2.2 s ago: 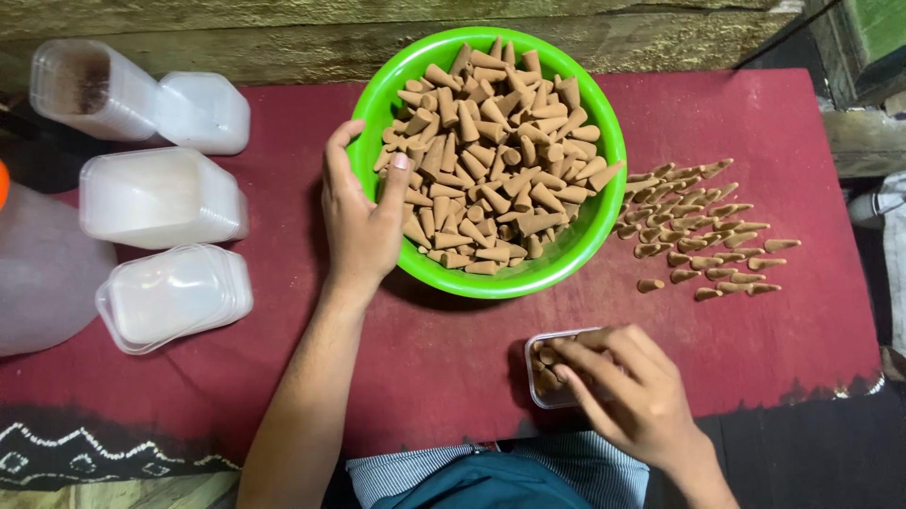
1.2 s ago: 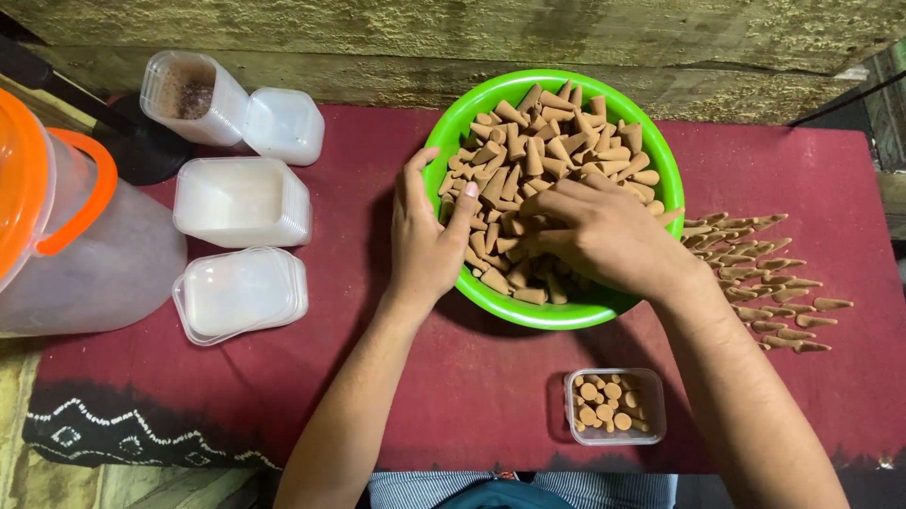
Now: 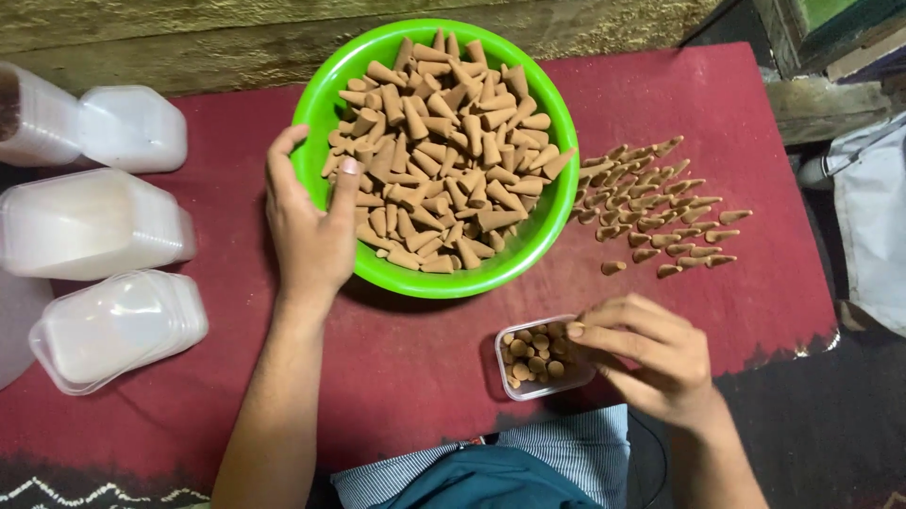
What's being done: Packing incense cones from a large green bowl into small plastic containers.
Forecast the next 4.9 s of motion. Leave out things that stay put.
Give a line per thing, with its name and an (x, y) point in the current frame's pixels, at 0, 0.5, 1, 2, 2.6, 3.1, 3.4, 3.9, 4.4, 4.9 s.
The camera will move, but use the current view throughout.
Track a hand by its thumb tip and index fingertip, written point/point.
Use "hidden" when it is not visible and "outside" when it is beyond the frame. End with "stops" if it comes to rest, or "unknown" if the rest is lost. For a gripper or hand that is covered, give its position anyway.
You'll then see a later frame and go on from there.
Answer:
brown incense cone: (575, 331) (539, 373) (516, 352) (513, 362) hidden hidden hidden hidden hidden hidden
left hand: (347, 164)/(303, 131) (367, 172)/(347, 145) (364, 173)/(345, 144) (366, 176)/(344, 143) (547, 340)/(540, 333) (519, 356)/(510, 347) (519, 352)/(508, 337) (530, 351)/(528, 327) (527, 358)/(523, 339) (524, 355)/(519, 344)
right hand: (584, 357)/(577, 333) (546, 393)/(551, 378) (516, 374)/(513, 359) (516, 364)/(511, 349) (530, 355)/(546, 361) (533, 362)/(542, 346) (534, 360)/(542, 344) (540, 357)/(549, 337) (545, 354)/(556, 337) (552, 348)/(552, 348)

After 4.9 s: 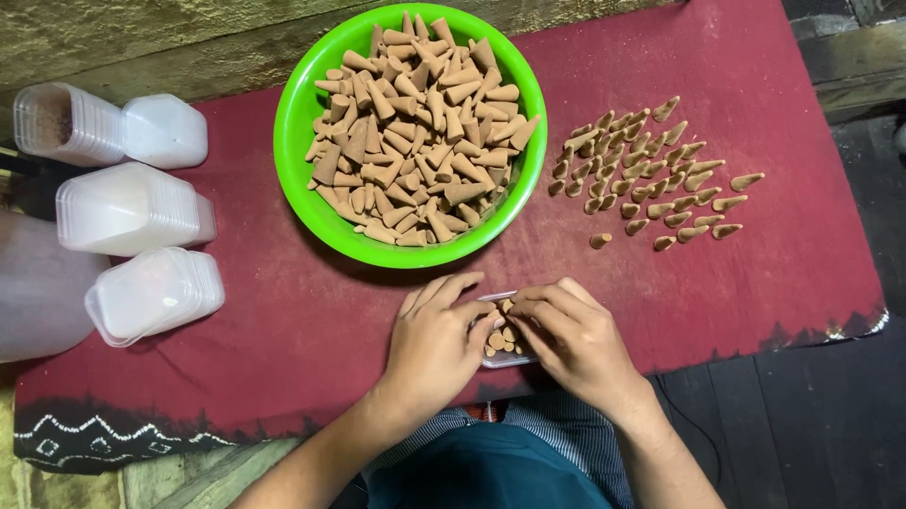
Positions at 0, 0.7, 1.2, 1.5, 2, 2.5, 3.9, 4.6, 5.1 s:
small clear plastic container of incense cones: (510, 328) (515, 327) (515, 327) (515, 328) (515, 329) (504, 326) (535, 330) stops
left hand: (493, 323)/(491, 313) (480, 319)/(474, 282) (470, 326)/(463, 286) (475, 336)/(471, 294) (490, 340)/(492, 302) (482, 337)/(486, 294) (524, 196)/(530, 150) (459, 203)/(469, 184) (474, 194)/(477, 177)
right hand: (516, 315)/(513, 315) (513, 353)/(514, 338) (488, 348)/(480, 335) (495, 352)/(480, 336) (510, 350)/(492, 333) (505, 349)/(492, 333) (584, 324)/(583, 301) stops

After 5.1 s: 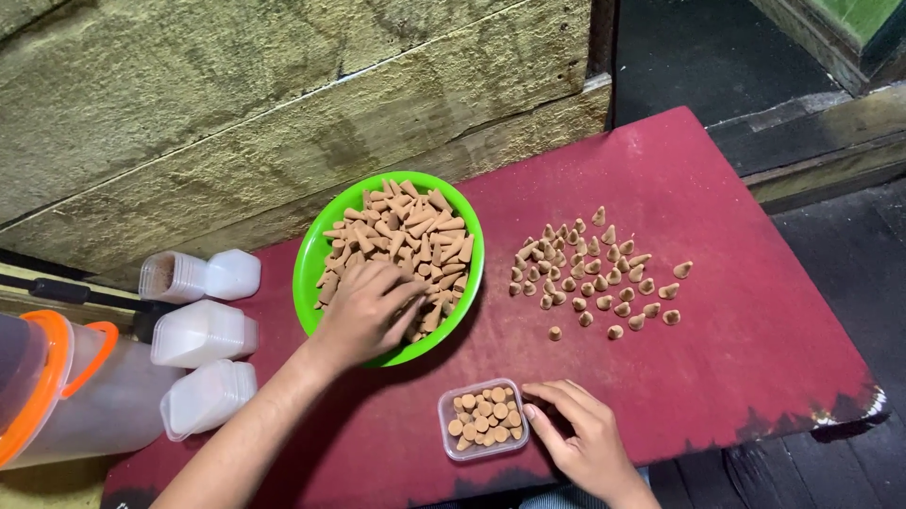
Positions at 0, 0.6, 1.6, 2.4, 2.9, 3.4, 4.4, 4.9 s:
small clear plastic container of incense cones: (483, 418) (483, 418) (483, 418) (483, 418) (501, 417) (618, 392) (612, 384) (612, 384)
brown incense cone: hidden hidden (444, 340) (510, 438) (592, 399) (698, 396) (666, 401) (654, 404)
left hand: (422, 302)/(422, 289) (401, 294)/(449, 279) (437, 337)/(447, 326) (496, 445)/(500, 433) (513, 448)/(505, 380) (626, 427)/(631, 362) (573, 417)/(577, 365) (575, 417)/(578, 375)
right hand: (527, 411)/(525, 392) (529, 412)/(527, 393) (535, 407)/(529, 392) (520, 444)/(522, 429) (603, 407)/(604, 399) (710, 405)/(711, 394) (675, 410)/(685, 402) (660, 409)/(665, 407)

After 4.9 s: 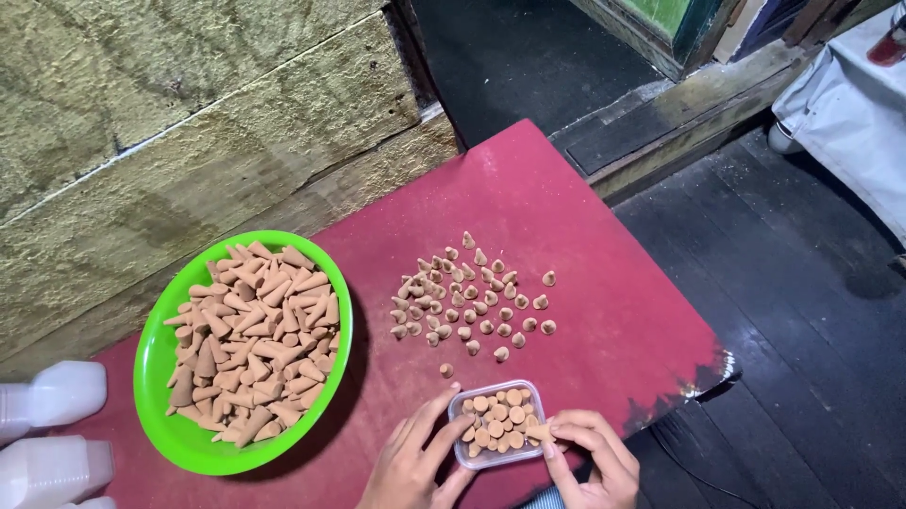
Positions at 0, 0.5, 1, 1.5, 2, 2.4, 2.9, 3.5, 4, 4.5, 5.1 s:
small clear plastic container of incense cones: (498, 423) (498, 423) (498, 423) (498, 423) (498, 423) (498, 423) (498, 423) (498, 423) (491, 424) (489, 430) (430, 441)
brown incense cone: (539, 431) (539, 434) (532, 437) (540, 440) (525, 439) (466, 411) (464, 412) hidden hidden hidden hidden
left hand: (476, 461)/(469, 417) (495, 482)/(472, 413) (497, 472)/(466, 402) (503, 481)/(471, 404) (488, 474)/(457, 417) (483, 478)/(458, 421) (477, 459)/(465, 436) (474, 454)/(464, 432) (477, 471)/(458, 421) (426, 490)/(405, 446) (305, 338)/(283, 334)
right hand: (545, 436)/(550, 432) (547, 439)/(550, 435) (538, 443)/(542, 437) (553, 450)/(558, 439) (528, 451)/(537, 445) (466, 424)/(461, 413) (466, 425)/(463, 416) (456, 426)/(464, 425) (528, 433)/(528, 403) (501, 456)/(503, 405) (442, 471)/(448, 410)

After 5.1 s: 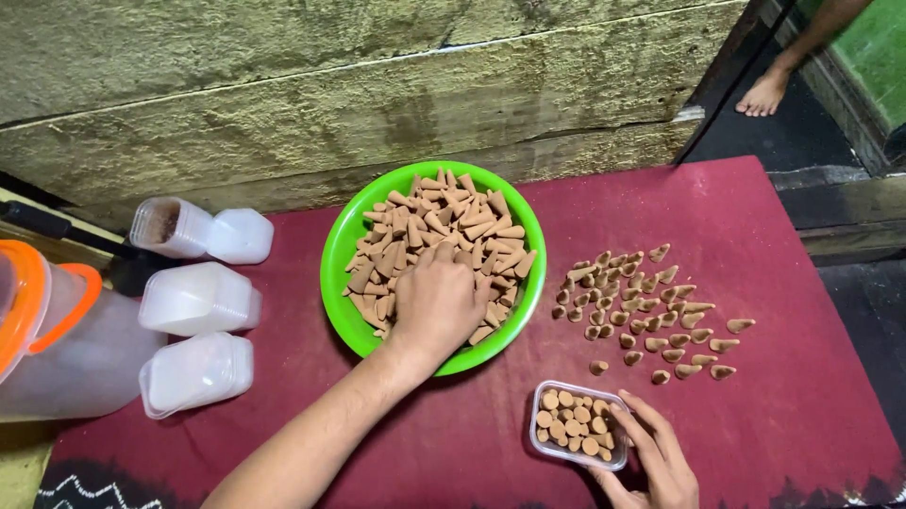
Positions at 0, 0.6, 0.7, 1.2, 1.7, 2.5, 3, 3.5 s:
small clear plastic container of incense cones: (579, 426) (581, 425) (580, 425) (582, 425) (587, 430) (599, 426) (599, 446) (592, 447)
brown incense cone: hidden hidden hidden (443, 275) (565, 431) (653, 458) (646, 455) (601, 461)
left hand: (490, 279)/(464, 267) (470, 286)/(463, 260) (471, 279)/(459, 270) (454, 284)/(460, 265) (567, 450)/(571, 417) (594, 418)/(607, 378) (600, 424)/(587, 418) (557, 432)/(562, 421)
right hand: (579, 458)/(612, 406) (586, 458)/(617, 408) (587, 457)/(617, 409) (588, 460)/(621, 412) (587, 485)/(632, 418) (645, 468)/(659, 458) (638, 467)/(654, 457) (597, 474)/(606, 470)

